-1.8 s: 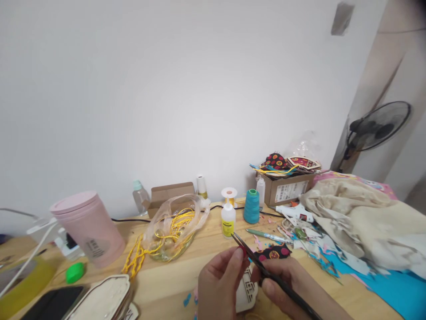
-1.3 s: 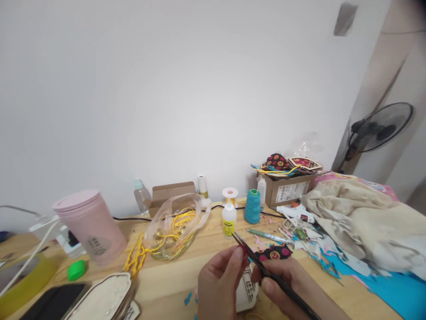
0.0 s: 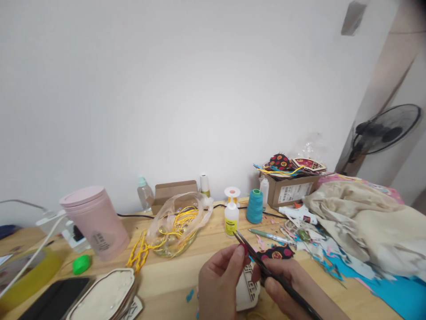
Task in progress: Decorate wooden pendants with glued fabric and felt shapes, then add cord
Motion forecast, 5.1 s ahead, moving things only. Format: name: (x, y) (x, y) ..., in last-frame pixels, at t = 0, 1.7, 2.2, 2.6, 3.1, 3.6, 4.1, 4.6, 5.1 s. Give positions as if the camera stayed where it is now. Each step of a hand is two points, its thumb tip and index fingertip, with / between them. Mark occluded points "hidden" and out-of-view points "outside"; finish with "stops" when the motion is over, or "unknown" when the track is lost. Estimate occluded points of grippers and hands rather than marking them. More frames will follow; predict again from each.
black-handled scissors: (274, 276) (286, 278) (284, 278) (282, 278) (285, 275) (291, 277) (297, 278) (303, 272) (322, 270)
small red fabric circle: (246, 252) (251, 256) (250, 257) (249, 256) (250, 256) (255, 258) (257, 261) (253, 256) (251, 255)
left hand: (248, 246)/(248, 246) (251, 250)/(252, 253) (249, 250)/(250, 253) (249, 249)/(250, 253) (249, 249)/(250, 253) (254, 251)/(255, 256) (256, 254)/(257, 259) (254, 255)/(249, 255) (257, 255)/(253, 252)
right hand: (263, 286)/(262, 292) (271, 296)/(268, 290) unknown

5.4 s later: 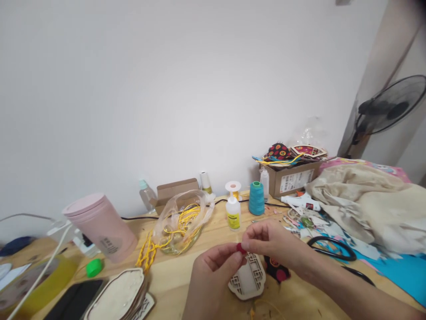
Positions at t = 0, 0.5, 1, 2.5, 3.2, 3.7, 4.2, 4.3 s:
black-handled scissors: (324, 255) (324, 255) (324, 255) (324, 255) (319, 257) (332, 281) (305, 292) (298, 295)
small red fabric circle: (241, 249) (234, 251) (233, 255) (266, 256) (255, 261) (262, 267) (257, 265) (257, 265)
left hand: (243, 252)/(243, 247) (231, 249)/(236, 247) (232, 259)/(237, 260) (266, 253)/(266, 256) (257, 259)/(255, 260) (267, 268)/(260, 268) (261, 264)/(260, 268) (262, 264)/(261, 268)
right hand: (239, 247)/(245, 253) (232, 245)/(238, 255) (232, 248)/(236, 258) (277, 256)/(275, 261) (342, 265)/(314, 245) (328, 286)/(304, 265) unknown

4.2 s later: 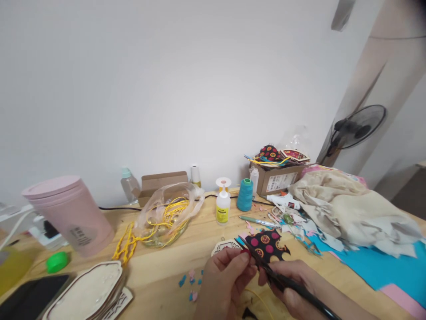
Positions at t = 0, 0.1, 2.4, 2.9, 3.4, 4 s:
black-handled scissors: (287, 278) (281, 281) hidden (296, 278) (296, 287) (297, 286)
small red fabric circle: (246, 254) (246, 254) (252, 263) stops
left hand: (250, 253)/(249, 257) (251, 253)/(249, 257) (258, 263)/(256, 265) (258, 264)/(252, 265) (260, 264)/(257, 267) (258, 265)/(253, 271)

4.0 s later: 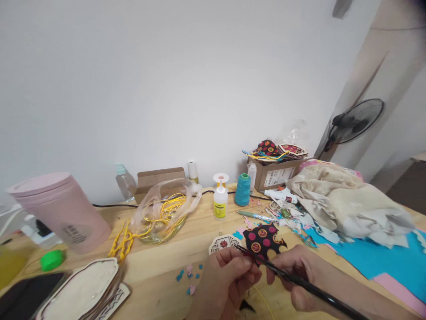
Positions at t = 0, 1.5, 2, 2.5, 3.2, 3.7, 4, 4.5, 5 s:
black-handled scissors: (293, 279) (295, 277) (296, 245) (298, 240) (298, 235) stops
small red fabric circle: (250, 257) (250, 259) (245, 250) (240, 243) (235, 244) (228, 248) (218, 239) stops
left hand: (255, 259)/(250, 265) (255, 261)/(250, 266) (247, 249)/(243, 248) (240, 242)/(237, 242) (233, 235)/(238, 242) (234, 248)/(232, 254) (220, 237)/(219, 240) (220, 239)/(220, 240) (222, 237)/(222, 243)
right hand: (290, 311)/(273, 292) (289, 315)/(278, 290) (289, 245)/(283, 239) (296, 237)/(283, 230) (242, 246)/(244, 249) (235, 249)/(230, 248) (220, 231)/(222, 239) (220, 237)/(222, 244) (220, 235)/(223, 245)

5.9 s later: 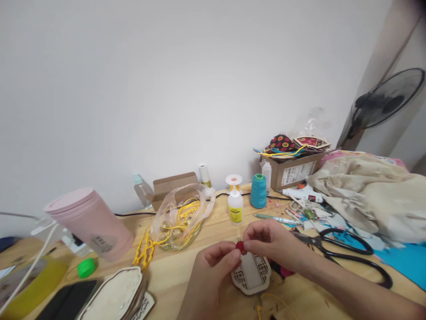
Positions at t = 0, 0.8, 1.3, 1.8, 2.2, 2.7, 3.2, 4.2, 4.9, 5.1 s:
black-handled scissors: (334, 249) (334, 250) (347, 243) (308, 278) (286, 284) (302, 282) (296, 278) stops
small red fabric circle: (240, 248) (244, 257) (245, 257) (241, 251) (251, 255) (260, 252) stops
left hand: (241, 250)/(243, 249) (249, 256)/(246, 259) (247, 259)/(244, 253) (243, 251)/(238, 248) (260, 255)/(249, 253) (272, 254)/(263, 252) (267, 251)/(257, 249) stops
right hand: (242, 245)/(245, 253) (334, 251)/(328, 254) (351, 248)/(344, 235) (297, 279)/(280, 272) (283, 299)/(268, 259) (290, 285)/(277, 254) (293, 275)/(279, 252) (286, 298)/(277, 257) (282, 290)/(275, 256) (283, 289)/(275, 259)

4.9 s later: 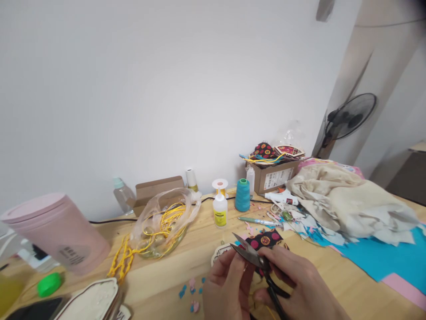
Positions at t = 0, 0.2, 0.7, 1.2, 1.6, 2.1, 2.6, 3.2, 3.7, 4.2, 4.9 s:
black-handled scissors: (268, 274) (268, 274) (268, 274) (288, 271) (271, 276) (268, 274) (270, 275) (277, 274) (286, 277) (279, 275) (275, 275)
left hand: (246, 251)/(239, 250) (245, 251)/(239, 250) (246, 251)/(240, 250) (244, 250)/(236, 251) (246, 255)/(240, 254) (245, 253)/(241, 251) (247, 252)/(240, 252) (247, 254)/(243, 258) (246, 254)/(241, 260) (242, 251)/(240, 258) (238, 249)/(239, 256)
right hand: (259, 288)/(254, 257) (260, 288)/(254, 259) (261, 289)/(256, 268) (268, 279)/(260, 261) (261, 297)/(256, 267) (260, 289)/(256, 264) (259, 285)/(260, 276) (271, 308)/(258, 263) (274, 293)/(263, 295) (264, 291)/(264, 294) (253, 287)/(252, 286)

